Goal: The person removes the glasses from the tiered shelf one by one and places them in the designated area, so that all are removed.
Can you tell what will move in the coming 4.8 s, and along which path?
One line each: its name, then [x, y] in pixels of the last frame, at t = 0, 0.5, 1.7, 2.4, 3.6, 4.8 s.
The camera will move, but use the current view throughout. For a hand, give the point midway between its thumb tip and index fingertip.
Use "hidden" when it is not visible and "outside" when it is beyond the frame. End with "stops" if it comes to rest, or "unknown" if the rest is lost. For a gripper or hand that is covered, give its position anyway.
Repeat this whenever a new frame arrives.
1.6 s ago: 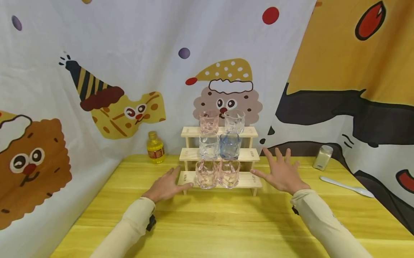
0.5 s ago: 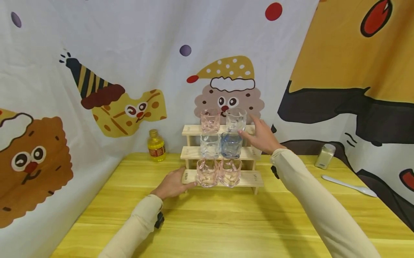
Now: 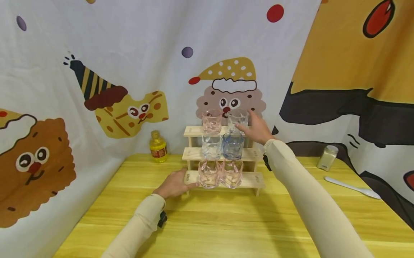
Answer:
clear glass tumbler: [237, 122] [238, 122] [243, 121] [263, 123] [271, 149] [268, 158]
right hand: [243, 116] [242, 114] [246, 113] [269, 114] [278, 143] [271, 154]

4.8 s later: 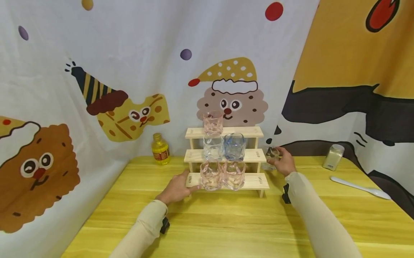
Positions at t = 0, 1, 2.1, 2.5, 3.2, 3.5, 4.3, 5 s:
pink glass tumbler: [213, 123] [213, 123] [213, 123] [213, 123] [213, 123] [213, 123] [224, 118] [251, 121]
right hand: [274, 154] [271, 131] [222, 117] [218, 117] [216, 116] [217, 116] [228, 110] [255, 111]

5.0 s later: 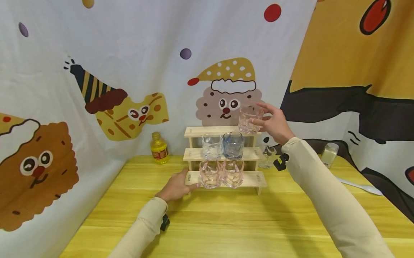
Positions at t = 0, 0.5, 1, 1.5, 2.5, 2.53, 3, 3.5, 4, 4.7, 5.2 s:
pink glass tumbler: [250, 120] [268, 129] [279, 142] [288, 150] [289, 160] [289, 160] [288, 160] [288, 158] stops
right hand: [253, 111] [273, 121] [285, 134] [294, 143] [295, 155] [295, 155] [295, 155] [294, 154] [293, 151] [271, 140] [256, 141]

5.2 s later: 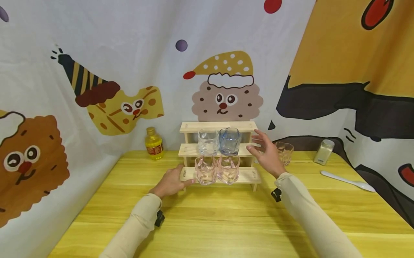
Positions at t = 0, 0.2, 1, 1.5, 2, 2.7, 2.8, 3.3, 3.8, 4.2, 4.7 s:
blue glass tumbler: [229, 141] [229, 141] [229, 141] [230, 142] [240, 138] [270, 139] [275, 140] [300, 146] [310, 153] [306, 159] [305, 157]
right hand: [252, 138] [246, 138] [231, 135] [231, 135] [241, 131] [272, 132] [278, 133] [302, 138] [315, 146] [312, 152] [312, 153]

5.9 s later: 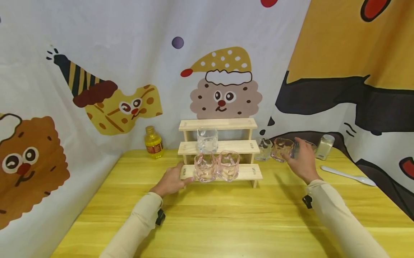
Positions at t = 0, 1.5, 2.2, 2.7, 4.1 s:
clear glass tumbler: [208, 140] [208, 140] [206, 139] [207, 136] [248, 152]
right hand: [292, 147] [212, 134] [205, 132] [206, 128] [245, 144]

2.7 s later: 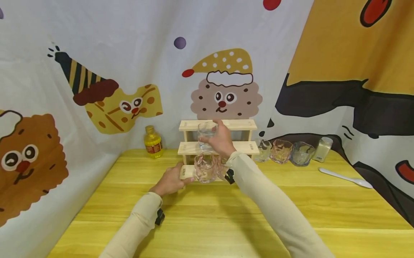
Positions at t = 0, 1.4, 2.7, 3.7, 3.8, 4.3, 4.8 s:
clear glass tumbler: [208, 136] [249, 153] [274, 169] [269, 166] stops
right hand: [207, 129] [246, 145] [271, 164] [267, 161] [266, 161] [271, 153] [235, 161]

